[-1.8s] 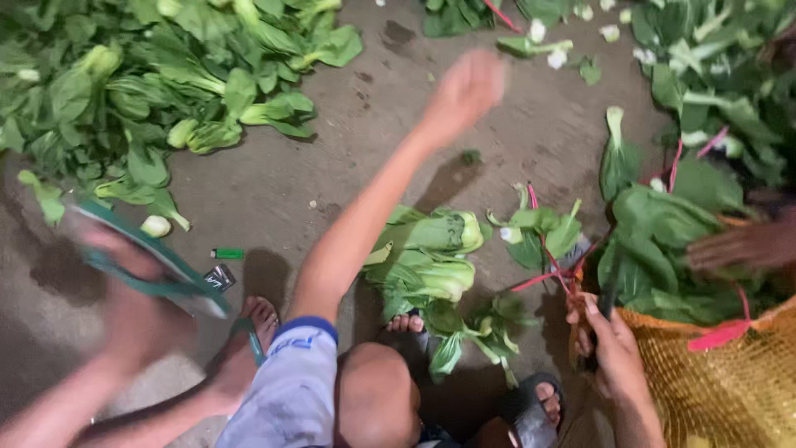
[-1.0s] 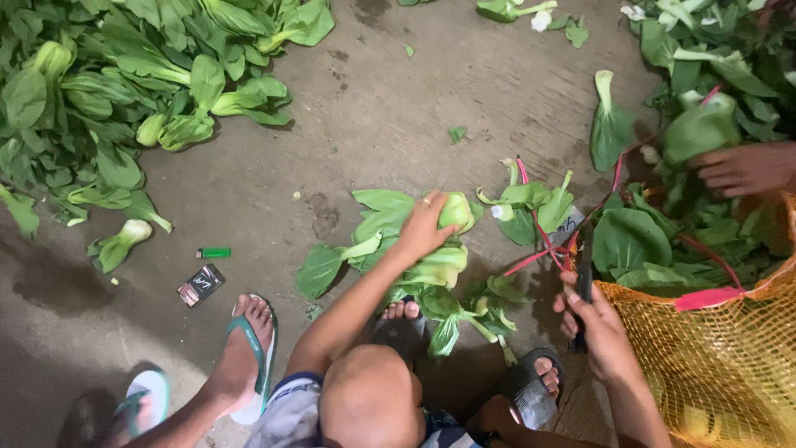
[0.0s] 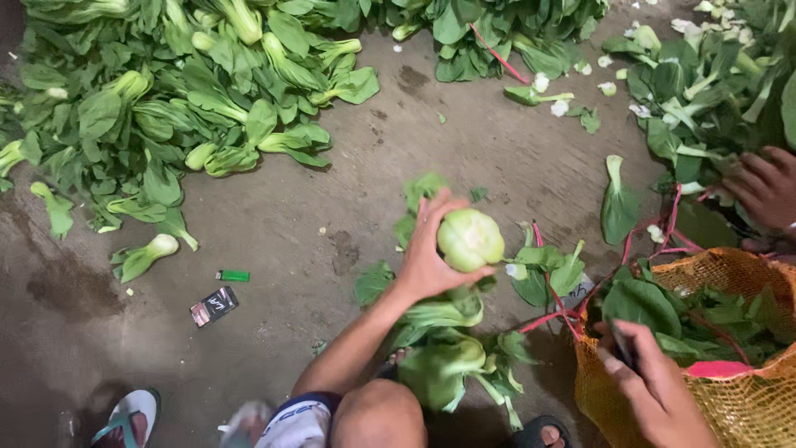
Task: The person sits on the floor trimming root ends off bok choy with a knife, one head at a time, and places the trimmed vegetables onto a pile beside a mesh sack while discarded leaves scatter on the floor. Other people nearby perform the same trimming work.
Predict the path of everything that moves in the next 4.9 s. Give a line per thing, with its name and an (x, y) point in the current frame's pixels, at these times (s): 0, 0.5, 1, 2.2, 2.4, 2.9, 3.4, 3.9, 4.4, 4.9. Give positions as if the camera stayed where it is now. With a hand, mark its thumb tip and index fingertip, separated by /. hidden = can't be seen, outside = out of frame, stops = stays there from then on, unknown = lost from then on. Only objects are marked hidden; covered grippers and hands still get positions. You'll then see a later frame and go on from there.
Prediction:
black-handled knife: (618, 339) (511, 286) (520, 289) (526, 305) (524, 321) (528, 325) (582, 271) (643, 289) (662, 284) (636, 296)
large bok choy head: (465, 240) (470, 248) (489, 260) (509, 287) (513, 286) (517, 297) (517, 308) (476, 312) hidden hidden
left hand: (488, 270)/(456, 204) (504, 282)/(453, 215) (508, 294)/(466, 229) (511, 328)/(496, 258) (508, 333)/(502, 262) (509, 341)/(504, 270) (512, 356)/(503, 279) (421, 266)/(464, 279) (493, 61)/(497, 50) (454, 334)/(462, 289)
right hand: (606, 357)/(603, 328) (529, 301)/(563, 287) (526, 307)/(565, 298) (532, 323)/(568, 309) (532, 332)/(569, 319) (533, 341)/(570, 328) (599, 283)/(613, 298) (666, 292)/(629, 314) (688, 297)/(643, 320) (619, 323)/(626, 308)

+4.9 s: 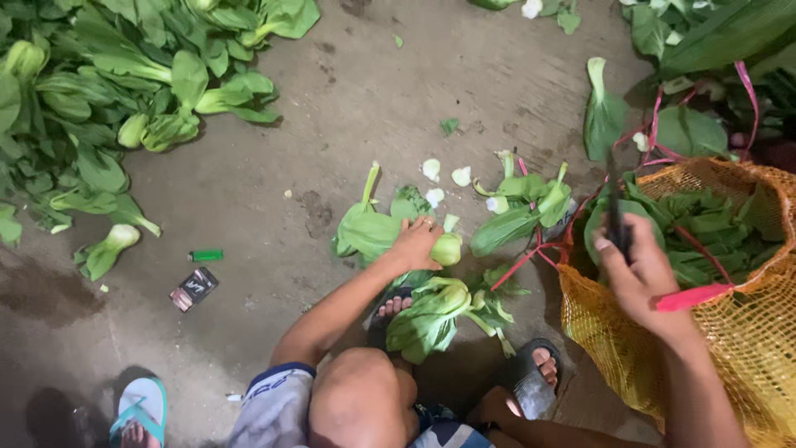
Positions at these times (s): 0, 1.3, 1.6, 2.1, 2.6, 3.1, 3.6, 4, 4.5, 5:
black-handled knife: (616, 212) (502, 255) (556, 210) (528, 244) (610, 228) (616, 227) (612, 233) (609, 233) (566, 259) (500, 285)
medium bok choy head: (429, 246) (473, 238) (482, 272) (488, 253) (443, 268) hidden hidden hidden hidden hidden
small bok choy head: (433, 311) (433, 311) (433, 311) (433, 311) (433, 311) (433, 311) (454, 303) (453, 303) (485, 260) (493, 274)
left hand: (439, 272)/(443, 226) (490, 278)/(484, 219) (490, 308)/(495, 244) (489, 263)/(490, 226) (395, 220)/(431, 221) outside (472, 284)/(456, 259) (455, 316)/(448, 272) (479, 272)/(485, 227) (497, 294)/(497, 248)
right hand: (599, 241)/(605, 225) (515, 271)/(544, 256) (562, 232)/(589, 231) (506, 276)/(513, 252) (576, 233)/(587, 220) (586, 227)/(588, 222) (590, 229)/(588, 228) (589, 230)/(589, 235) (566, 277)/(563, 260) (516, 296)/(541, 279)

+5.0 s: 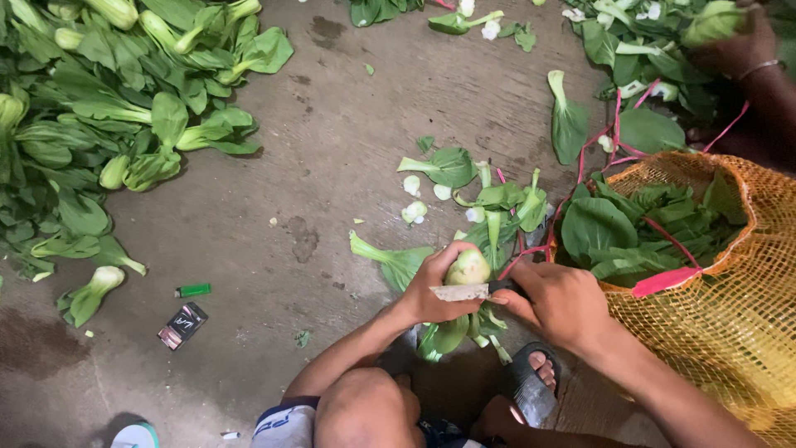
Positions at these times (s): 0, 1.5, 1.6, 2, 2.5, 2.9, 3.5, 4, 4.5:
black-handled knife: (483, 290) hidden outside outside outside outside outside outside outside
left hand: (481, 299)/(476, 254) (516, 248)/(521, 234) (573, 257)/(573, 227) (638, 263)/(603, 200) (639, 269)/(660, 260) (680, 279)/(714, 222) (651, 271)/(689, 231) (573, 302)/(585, 268) (604, 304)/(610, 255)

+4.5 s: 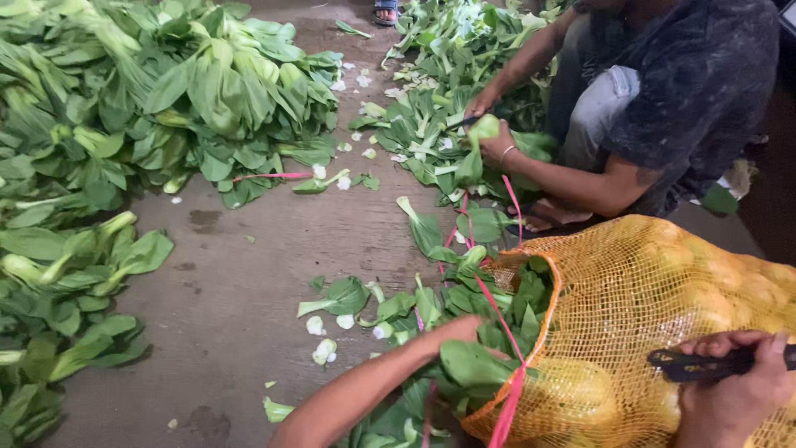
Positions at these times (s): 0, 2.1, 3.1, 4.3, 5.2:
black-handled knife: (711, 363) hidden (514, 356) (420, 414) (508, 326)
long leafy bok choy head: hidden hidden (366, 363) (403, 405) (469, 380)
plump bok choy head: hidden (321, 371) (291, 380) stops
orange mesh sack: (628, 330) hidden (472, 339) stops
left hand: (504, 367)/(495, 321) (242, 416)/(253, 423) (375, 379)/(360, 351) (423, 431)/(399, 398) (405, 426)/(398, 415)

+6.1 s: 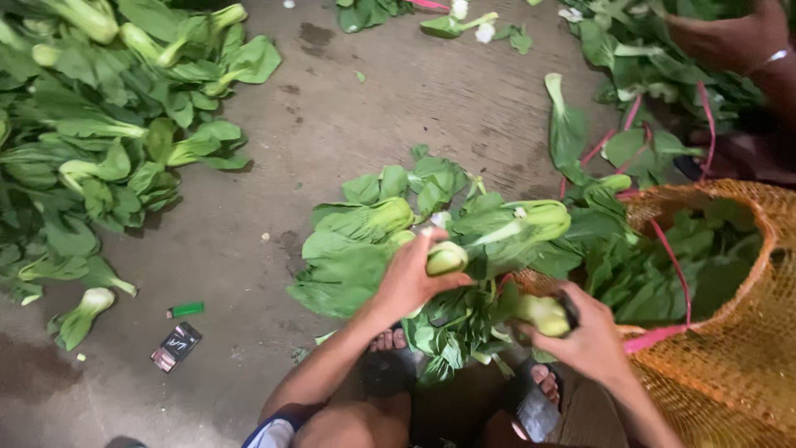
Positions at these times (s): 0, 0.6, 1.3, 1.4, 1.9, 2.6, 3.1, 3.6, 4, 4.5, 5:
black-handled knife: (566, 309) (500, 313) (560, 312) (548, 298) hidden hidden (604, 299) (596, 307) (597, 308) (536, 314) (519, 315)
long leafy bok choy head: (539, 314) (509, 333) (530, 328) (520, 329) (541, 297) (571, 281) (425, 231) hidden hidden hidden hidden
slim bok choy head: (445, 261) (479, 295) (480, 297) (485, 295) (497, 277) hidden hidden (482, 274) (498, 276) (498, 303) (506, 305)
left hand: (466, 278)/(441, 241) (488, 319)/(480, 288) (488, 320)/(481, 286) (494, 315)/(486, 284) (501, 274)/(495, 270) (520, 304)/(530, 276) (415, 249)/(405, 219) (488, 265)/(475, 266) (503, 289)/(487, 273) (513, 323)/(506, 288) (508, 325)/(498, 289)
right hand: (528, 332)/(545, 296) (500, 348)/(511, 308) (520, 344)/(522, 309) (519, 344)/(518, 305) (542, 301)/(538, 273) (559, 257)/(559, 235) (601, 278)/(590, 275) (586, 303)/(572, 301) (582, 307)/(570, 304) (550, 320)/(558, 324) (529, 323)/(547, 320)

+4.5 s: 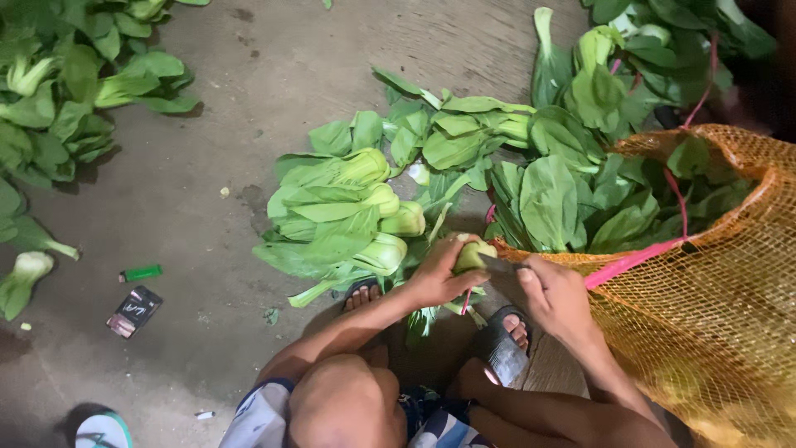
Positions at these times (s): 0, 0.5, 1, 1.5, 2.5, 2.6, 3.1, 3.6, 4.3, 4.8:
black-handled knife: (507, 266) (491, 268) (521, 259) (506, 255) (540, 251) (539, 249) (532, 242) (478, 270) (464, 279) (504, 250)
slim bok choy head: (471, 256) (479, 258) (469, 259) (469, 263) (376, 248) (376, 248) hidden hidden hidden hidden
plump bok choy head: (363, 204) (363, 204) (363, 204) (363, 204) (363, 204) (378, 196) (394, 220) (441, 254) (448, 261) (449, 284)
left hand: (485, 276)/(480, 241) (481, 278)/(472, 243) (478, 279)/(469, 244) (477, 282)/(470, 247) (341, 160)/(325, 132) (397, 201)/(378, 161) (403, 252)/(381, 203) (461, 292)/(449, 233) (461, 301)/(452, 245) (457, 326)/(461, 265)
right hand: (522, 272)/(529, 275) (501, 276)/(518, 272) (529, 265)/(525, 274) (517, 265)/(516, 267) (558, 236)/(526, 261) (557, 239)/(524, 263) (519, 261)/(512, 252) (499, 280)/(510, 270) (479, 288)/(500, 276) (516, 257)/(522, 264)

